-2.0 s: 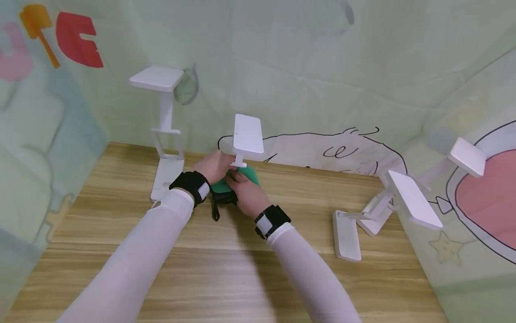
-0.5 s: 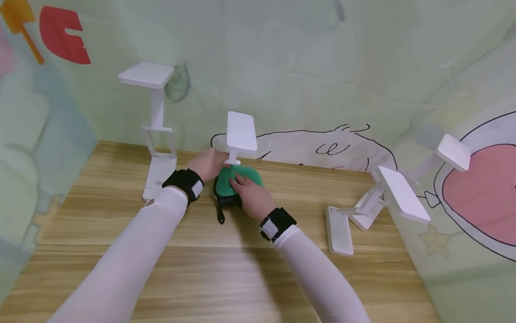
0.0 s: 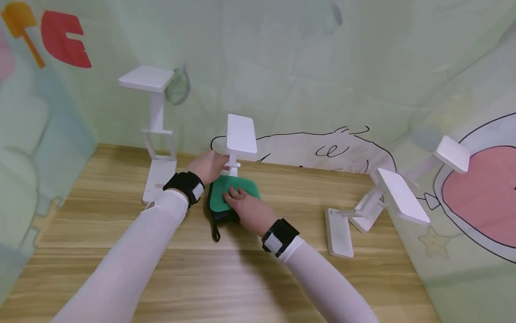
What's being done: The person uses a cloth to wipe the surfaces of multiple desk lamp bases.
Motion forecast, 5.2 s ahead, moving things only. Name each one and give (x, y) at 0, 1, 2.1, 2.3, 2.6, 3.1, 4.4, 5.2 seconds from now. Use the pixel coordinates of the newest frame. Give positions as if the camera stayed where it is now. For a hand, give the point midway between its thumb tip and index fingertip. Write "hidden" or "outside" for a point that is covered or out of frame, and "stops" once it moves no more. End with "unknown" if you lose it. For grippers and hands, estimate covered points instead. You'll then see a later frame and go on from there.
green cloth with black trim: (230, 198) (229, 187) (220, 189) (222, 185) (228, 188) (226, 198) (230, 190) (222, 190)
right hand: (236, 202) (235, 187) (223, 188) (227, 184) (235, 187) (233, 201) (238, 190) (225, 189)

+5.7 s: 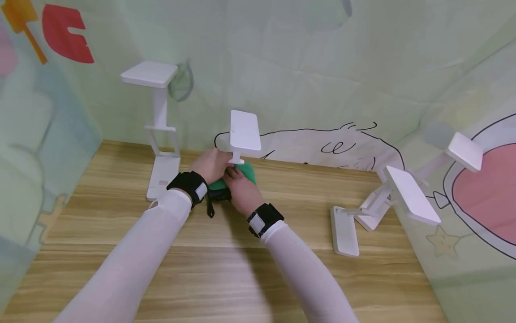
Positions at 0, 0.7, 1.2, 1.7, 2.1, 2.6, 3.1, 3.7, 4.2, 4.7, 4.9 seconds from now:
green cloth with black trim: (229, 183) (221, 195) (226, 184) (230, 194) (219, 198) (226, 184) (231, 195) (223, 189) (228, 182) (235, 186) (233, 194)
right hand: (234, 181) (225, 197) (230, 183) (237, 197) (222, 202) (230, 184) (238, 196) (226, 189) (232, 181) (242, 190) (241, 197)

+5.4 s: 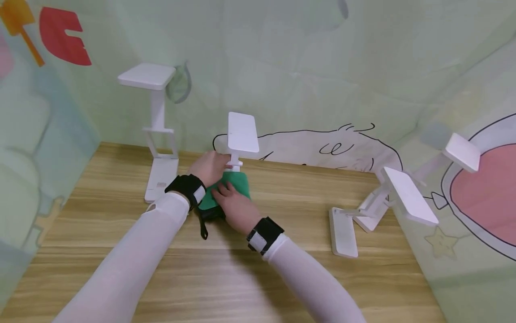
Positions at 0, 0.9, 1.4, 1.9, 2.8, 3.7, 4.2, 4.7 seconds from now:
green cloth with black trim: (222, 195) (231, 187) (222, 199) (220, 189) (230, 194) (222, 186) (231, 190) (221, 199)
right hand: (225, 196) (239, 188) (230, 203) (224, 190) (237, 196) (227, 186) (239, 191) (226, 200)

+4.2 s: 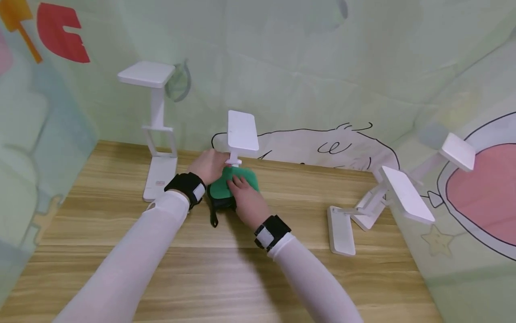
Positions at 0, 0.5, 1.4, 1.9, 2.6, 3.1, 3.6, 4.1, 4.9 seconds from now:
green cloth with black trim: (230, 188) (220, 198) (230, 186) (221, 198) (224, 184) (228, 196) (217, 195) (224, 184) (223, 200)
right hand: (238, 189) (225, 199) (238, 186) (228, 200) (229, 182) (236, 198) (218, 196) (228, 182) (233, 202)

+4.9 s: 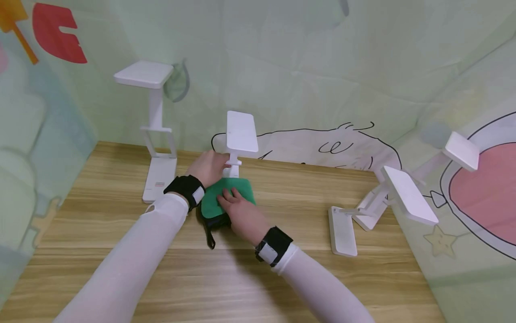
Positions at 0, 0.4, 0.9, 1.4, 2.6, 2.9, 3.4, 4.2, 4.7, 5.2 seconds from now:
green cloth with black trim: (223, 201) (217, 194) (223, 186) (231, 184) (223, 184) (225, 184) (231, 192) (229, 199) (229, 194) (240, 188)
white folding desk lamp: (234, 157) (234, 157) (234, 156) (234, 156) (234, 156) (234, 156) (234, 157) (232, 156) (209, 152) (208, 151)
left hand: (235, 165) (234, 165) (235, 165) (234, 166) (235, 167) (233, 166) (233, 165) (231, 166) (211, 161) (208, 153)
right hand: (233, 203) (222, 196) (227, 186) (239, 184) (227, 183) (230, 183) (240, 193) (238, 200) (246, 195) (258, 190)

